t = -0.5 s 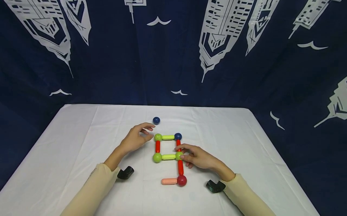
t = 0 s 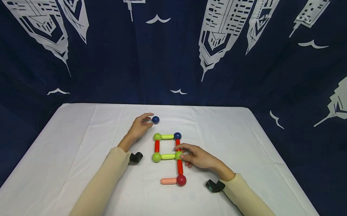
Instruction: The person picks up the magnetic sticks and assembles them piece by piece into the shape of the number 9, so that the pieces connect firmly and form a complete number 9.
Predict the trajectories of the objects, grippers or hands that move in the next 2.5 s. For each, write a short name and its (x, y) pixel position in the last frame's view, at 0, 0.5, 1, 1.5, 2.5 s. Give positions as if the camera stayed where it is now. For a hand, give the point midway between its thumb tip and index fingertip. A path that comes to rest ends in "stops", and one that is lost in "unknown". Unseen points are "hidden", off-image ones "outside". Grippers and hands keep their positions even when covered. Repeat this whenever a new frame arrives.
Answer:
blue magnetic ball: (156, 120) (155, 119) (154, 122) (145, 132) (151, 174)
left hand: (157, 119) (161, 119) (160, 122) (153, 132) (158, 175)
right hand: (181, 154) (181, 154) (180, 154) (182, 154) (175, 181)

